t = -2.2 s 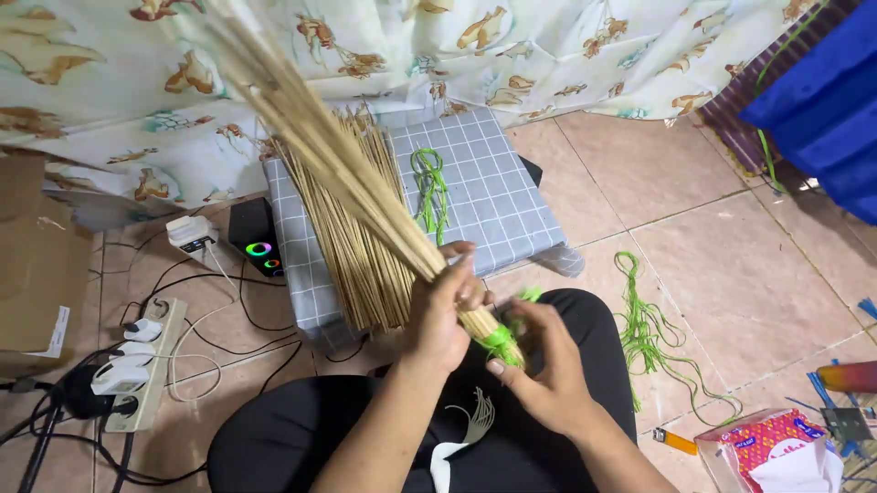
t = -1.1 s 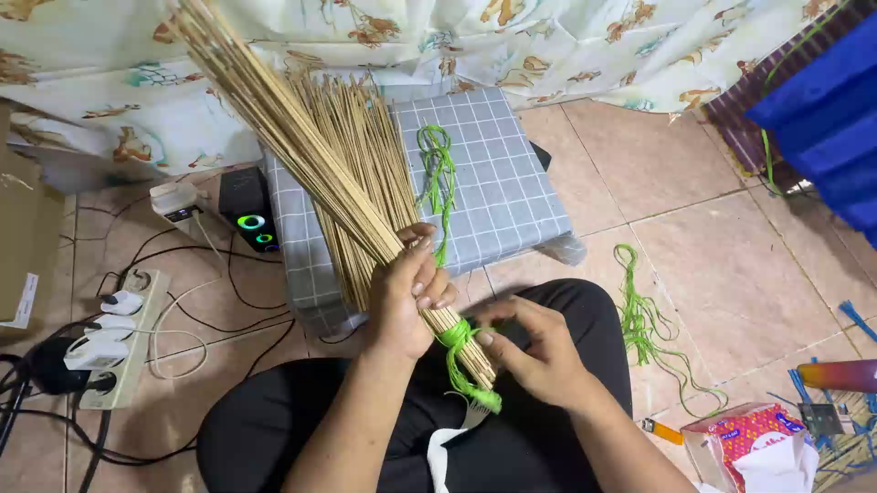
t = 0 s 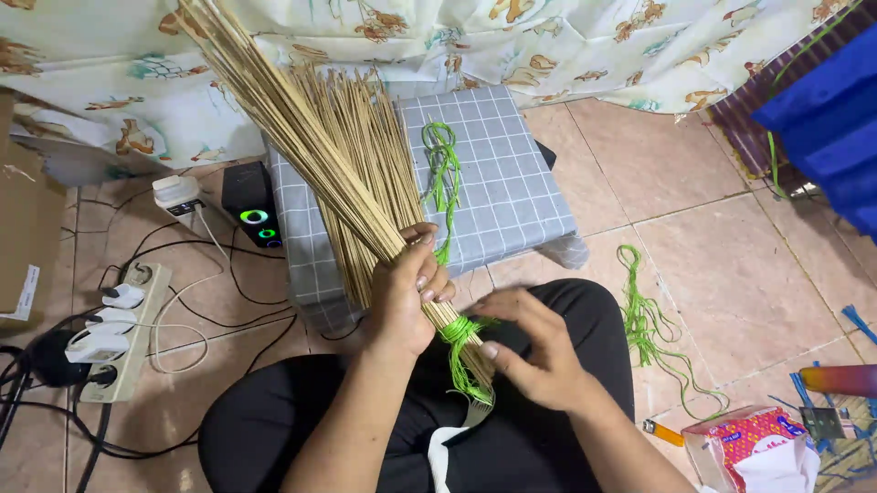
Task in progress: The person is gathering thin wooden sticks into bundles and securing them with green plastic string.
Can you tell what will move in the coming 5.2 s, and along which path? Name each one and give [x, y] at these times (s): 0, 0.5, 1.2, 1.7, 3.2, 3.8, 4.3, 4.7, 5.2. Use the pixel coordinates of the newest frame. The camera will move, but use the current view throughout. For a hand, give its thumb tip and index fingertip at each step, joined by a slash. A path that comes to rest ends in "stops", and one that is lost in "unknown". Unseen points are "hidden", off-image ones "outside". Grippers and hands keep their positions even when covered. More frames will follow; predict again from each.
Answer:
bundle of thin wooden sticks: [338, 196] [359, 196] [358, 214] [354, 200] [284, 220] [231, 229] [204, 230] [230, 216] [203, 226]
green plastic string: [459, 337] [456, 336] [451, 328] [440, 334] [469, 325] [441, 314] [542, 331] [470, 333] [611, 321]
left hand: [429, 242]/[434, 231] [433, 244]/[436, 237] [415, 236]/[413, 238] [425, 239]/[428, 230] [372, 225]/[373, 225] [313, 212]/[319, 217] [290, 210]/[293, 210] [335, 214]/[338, 219] [296, 205]/[303, 210]
right hand: [488, 350]/[475, 319] [491, 357]/[459, 345] [468, 364]/[464, 346] [465, 361]/[454, 352] [523, 337]/[517, 298] [530, 342]/[527, 355] [804, 331]/[802, 331] [493, 342]/[509, 265] [688, 322]/[676, 319]

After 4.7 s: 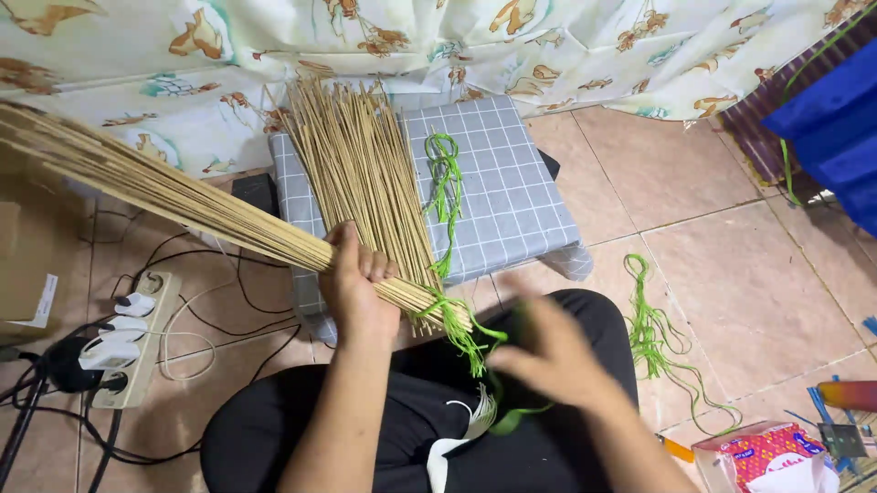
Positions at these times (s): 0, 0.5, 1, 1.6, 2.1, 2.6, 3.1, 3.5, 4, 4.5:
bundle of thin wooden sticks: [247, 227] [226, 238] [235, 230] [296, 236] [311, 209] [368, 228] [352, 191] [356, 190] [358, 196] [356, 204]
green plastic string: [473, 342] [618, 333] [702, 321] stops
green plastic string: [445, 188] [445, 188] [445, 188] [445, 188] [445, 188] [445, 188] [445, 188] [445, 188] [445, 188] [449, 169]
left hand: [345, 226]/[348, 231] [308, 217]/[315, 222] [346, 228]/[348, 225] [384, 241]/[388, 242] [407, 237]/[416, 243] [409, 246]/[406, 245] [377, 204]/[343, 180] [394, 207]/[354, 183] [424, 205]/[377, 177] [362, 233]/[325, 216]
right hand: [498, 353]/[514, 276] [697, 336]/[686, 333] [693, 351]/[749, 342] [452, 336]/[435, 292] [427, 334]/[431, 320] [443, 318]/[435, 287] [464, 284]/[466, 258] [461, 286]/[467, 258] [457, 281]/[459, 265] [442, 191]/[450, 164]

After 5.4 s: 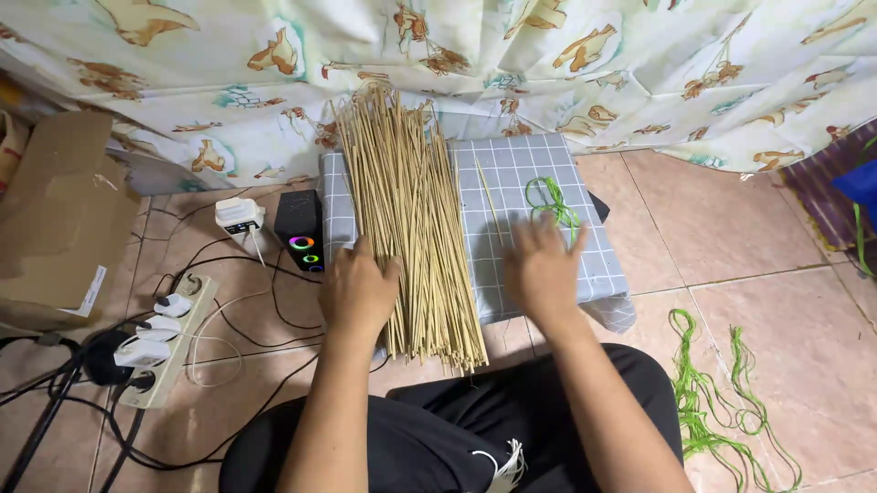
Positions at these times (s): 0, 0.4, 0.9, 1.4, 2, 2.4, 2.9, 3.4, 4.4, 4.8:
green plastic string: [748, 394] [748, 394] [748, 394] [748, 394] [706, 422] [706, 340] [576, 173] [535, 213] stops
green plastic string: [552, 208] [551, 225] [534, 212] [511, 233] stops
long green plastic string: [696, 400] [696, 400] [696, 400] [696, 400] [670, 373] [689, 364] [559, 195] [525, 217] stops
left hand: [395, 260]/[362, 244] [390, 255]/[365, 255] [398, 260]/[366, 238] [409, 261]/[375, 239] [401, 257]/[366, 237] [395, 257]/[362, 238] [395, 250]/[363, 235] [392, 252]/[361, 234] [386, 258]/[361, 243] [393, 257]/[359, 227]
right hand: [503, 249]/[508, 227] [470, 273]/[468, 253] [499, 260]/[505, 239] [632, 284]/[643, 266] [640, 417]/[655, 384] [699, 338]/[691, 349] [585, 165]/[582, 164] [641, 305]/[647, 284] [669, 428]/[667, 425] [644, 345]/[640, 332]

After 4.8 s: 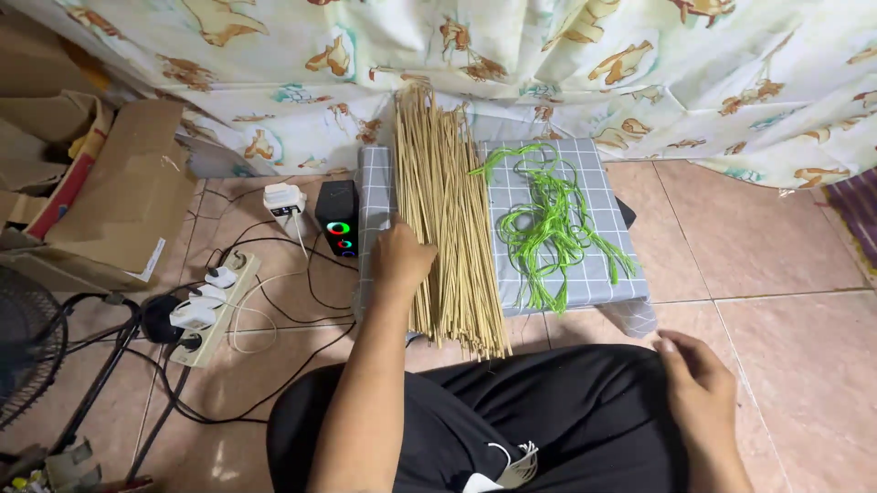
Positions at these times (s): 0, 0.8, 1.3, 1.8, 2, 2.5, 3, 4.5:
bundle of thin wooden sticks: [425, 219] [410, 219] [393, 222] [398, 220] [399, 218] [397, 189] [358, 154] [407, 174]
left hand: [424, 249]/[394, 218] [419, 245]/[387, 220] [411, 245]/[380, 218] [422, 238]/[397, 214] [427, 239]/[388, 210] [431, 248]/[383, 203] [409, 214]/[387, 211] [438, 224]/[435, 236]
right hand: [667, 350]/[664, 338] [434, 328]/[438, 282] [441, 315]/[442, 278] [423, 338]/[425, 292] [424, 333]/[429, 288] [425, 328]/[433, 289] [426, 328]/[432, 287] [503, 278]/[504, 262]

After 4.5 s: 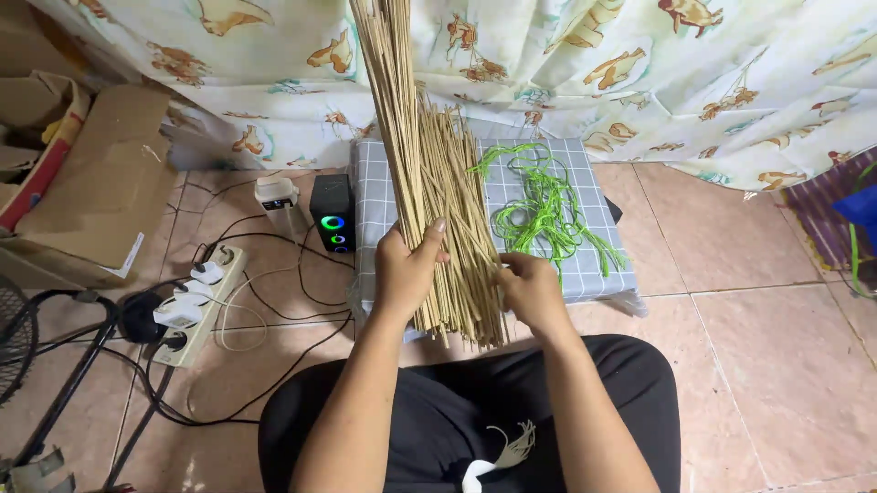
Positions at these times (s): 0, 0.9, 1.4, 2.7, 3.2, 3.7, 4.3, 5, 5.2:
bundle of thin wooden sticks: [404, 171] [437, 177] [438, 171] [427, 167] [400, 174] [416, 182] [407, 149] [478, 184] [395, 151]
single thin wooden stick: hidden hidden [500, 254] [495, 289] [498, 275] [498, 275] [505, 303] [529, 307] [529, 307]
left hand: [441, 220]/[436, 232] [460, 236]/[430, 237] [458, 239]/[441, 241] [472, 235]/[483, 238] [457, 231]/[456, 227] [470, 239]/[468, 233] [410, 218]/[404, 217] [501, 261]/[488, 245] [445, 222]/[430, 222]
right hand: [499, 275]/[499, 259] [511, 285]/[513, 260] [529, 306]/[526, 279] [507, 332]/[500, 293] [487, 332]/[482, 295] [526, 290]/[519, 284] [498, 305]/[497, 300] [527, 219]/[521, 207] [534, 289]/[539, 279]

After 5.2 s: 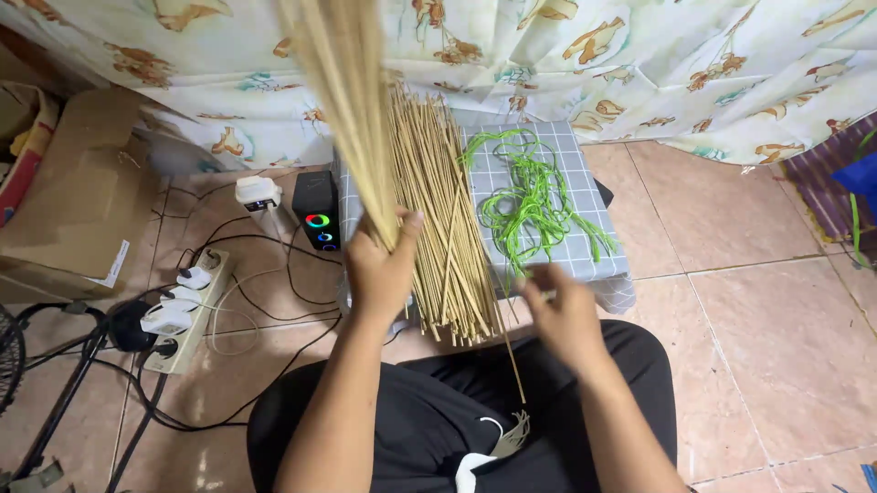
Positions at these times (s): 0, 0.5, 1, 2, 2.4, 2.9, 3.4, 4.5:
bundle of thin wooden sticks: [363, 144] [379, 135] [385, 139] [383, 158] [360, 169] [328, 122] [338, 131] [271, 165]
single thin wooden stick: [496, 304] [496, 304] [496, 304] [496, 304] [496, 304] [498, 306] [506, 293] [338, 169]
left hand: [421, 215]/[407, 216] [402, 209]/[392, 216] [421, 221]/[417, 209] [432, 222]/[437, 223] [434, 227]/[440, 218] [385, 213]/[379, 200] [397, 212]/[392, 192] [400, 222]/[398, 209]
right hand: [520, 279]/[527, 268] [528, 316]/[529, 295] [662, 292]/[667, 281] [656, 314]/[652, 313] [485, 328]/[476, 309] [516, 349]/[517, 315] [526, 354]/[519, 338] [483, 328]/[475, 296]

